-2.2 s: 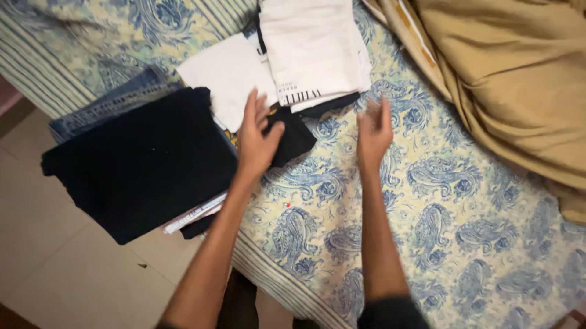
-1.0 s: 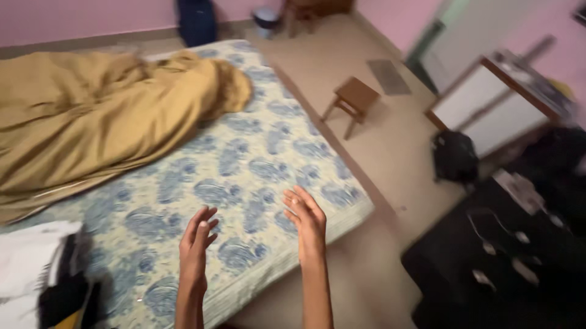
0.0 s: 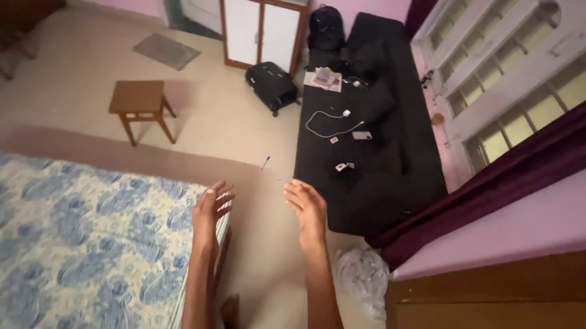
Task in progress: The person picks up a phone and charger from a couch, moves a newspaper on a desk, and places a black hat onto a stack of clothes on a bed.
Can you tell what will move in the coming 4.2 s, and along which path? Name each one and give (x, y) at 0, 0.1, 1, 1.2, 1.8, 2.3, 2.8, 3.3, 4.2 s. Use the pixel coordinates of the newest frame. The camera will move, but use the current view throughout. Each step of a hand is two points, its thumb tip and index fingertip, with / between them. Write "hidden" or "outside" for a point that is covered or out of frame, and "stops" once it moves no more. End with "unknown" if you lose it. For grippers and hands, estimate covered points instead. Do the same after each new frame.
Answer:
left hand: (210, 191)/(221, 184) (210, 169)/(223, 163) (264, 59)/(268, 65) (278, 45)/(281, 51) (292, 10)/(295, 18) outside/(292, 0) outside/(316, 1) outside/(343, 5) outside
right hand: (299, 189)/(293, 185) (300, 172)/(293, 168) (335, 76)/(331, 76) (339, 64)/(334, 65) (343, 33)/(340, 34) (341, 24)/(341, 25) (358, 29)/(358, 29) (390, 35)/(391, 36) (389, 36)/(388, 37)

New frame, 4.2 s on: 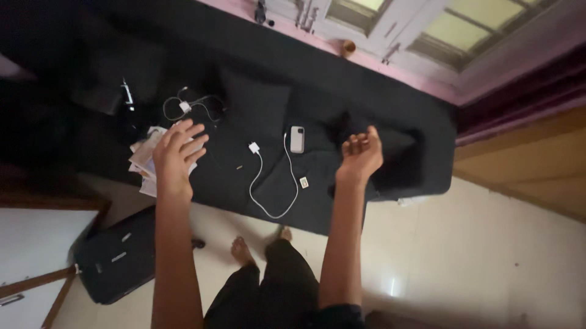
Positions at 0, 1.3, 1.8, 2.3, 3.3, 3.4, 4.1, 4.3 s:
white charger with cable: (254, 148) (254, 148) (254, 148) (254, 148) (257, 149) (256, 151) (247, 182) (250, 189)
phone in a pale case: (297, 140) (297, 140) (297, 140) (297, 140) (297, 140) (297, 140) (292, 155) (281, 170)
left hand: (182, 127)/(190, 120) (259, 133)/(259, 131) (213, 121)/(218, 120) (211, 141)/(214, 140) (256, 161)/(259, 144) (255, 158)/(262, 145) (250, 180)/(248, 179) (254, 174)/(253, 179)
right hand: (374, 132)/(368, 131) (349, 129)/(344, 125) (285, 120)/(282, 118) (271, 142)/(268, 142) (306, 156)/(308, 156) (299, 147)/(309, 143) (287, 166)/(299, 158) (272, 179)/(287, 170)

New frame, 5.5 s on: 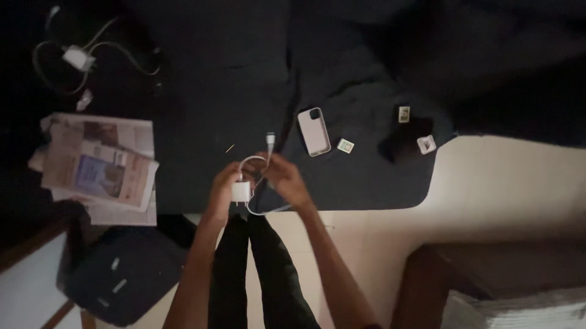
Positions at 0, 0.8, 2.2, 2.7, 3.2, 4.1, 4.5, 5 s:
white charger with cable: (242, 190) outside outside outside outside outside outside outside
left hand: (241, 172)/(251, 171) outside outside outside outside outside outside outside
right hand: (263, 179)/(257, 154) outside outside outside outside outside outside outside

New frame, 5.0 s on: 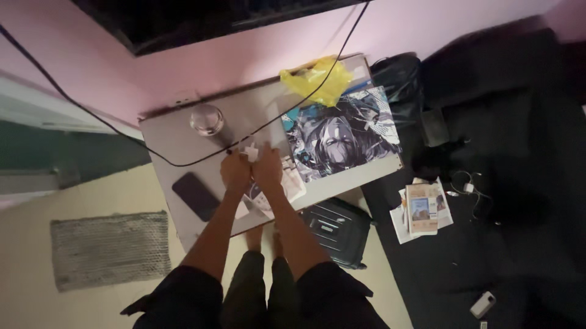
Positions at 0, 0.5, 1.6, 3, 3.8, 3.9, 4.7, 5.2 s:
folded newspaper with blue picture: (422, 208) (422, 208) (422, 208) (422, 208) (422, 208) (422, 208) (417, 209) (441, 235)
left hand: (244, 154)/(239, 153) (240, 157)/(231, 145) (397, 230)/(393, 210) (511, 286)/(505, 280) (457, 245)/(451, 241) (445, 240)/(441, 235) (413, 221)/(405, 219) (435, 244)/(424, 235)
right hand: (252, 161)/(266, 143) (241, 161)/(272, 131) (452, 276)/(458, 270) (532, 316)/(530, 307) (466, 256)/(464, 252) (459, 244)/(457, 242) (427, 221)/(428, 220) (451, 245)/(450, 237)

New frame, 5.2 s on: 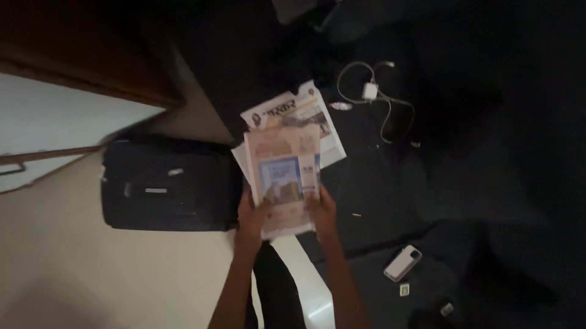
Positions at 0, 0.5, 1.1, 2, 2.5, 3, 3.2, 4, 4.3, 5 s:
folded newspaper with blue picture: (283, 180) (202, 224) outside outside outside outside outside outside outside outside
left hand: (269, 197)/(260, 183) (190, 259)/(180, 237) outside outside outside outside outside outside outside outside
right hand: (307, 194)/(311, 180) (248, 234)/(249, 214) outside outside outside outside outside outside outside outside

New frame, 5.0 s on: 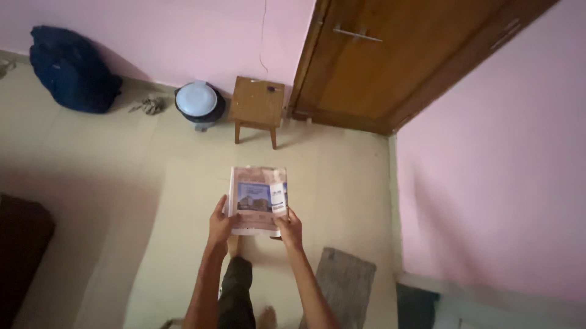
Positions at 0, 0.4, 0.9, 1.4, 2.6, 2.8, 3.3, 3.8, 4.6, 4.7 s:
folded newspaper with blue picture: (259, 201) (244, 140) (247, 113) (248, 106) (251, 99) stops
left hand: (238, 217)/(225, 196) (225, 157)/(216, 140) (230, 122)/(225, 104) (234, 113)/(231, 103) (232, 52)/(220, 49) (223, 36)/(219, 36) outside outside outside outside
right hand: (275, 217)/(279, 203) (258, 152)/(263, 142) (256, 132)/(256, 131) (256, 119)/(256, 116) (262, 52)/(265, 53) (264, 44)/(267, 46) (266, 15)/(269, 13) (270, 17)/(273, 14) (288, 32)/(289, 30) (288, 34)/(290, 32)

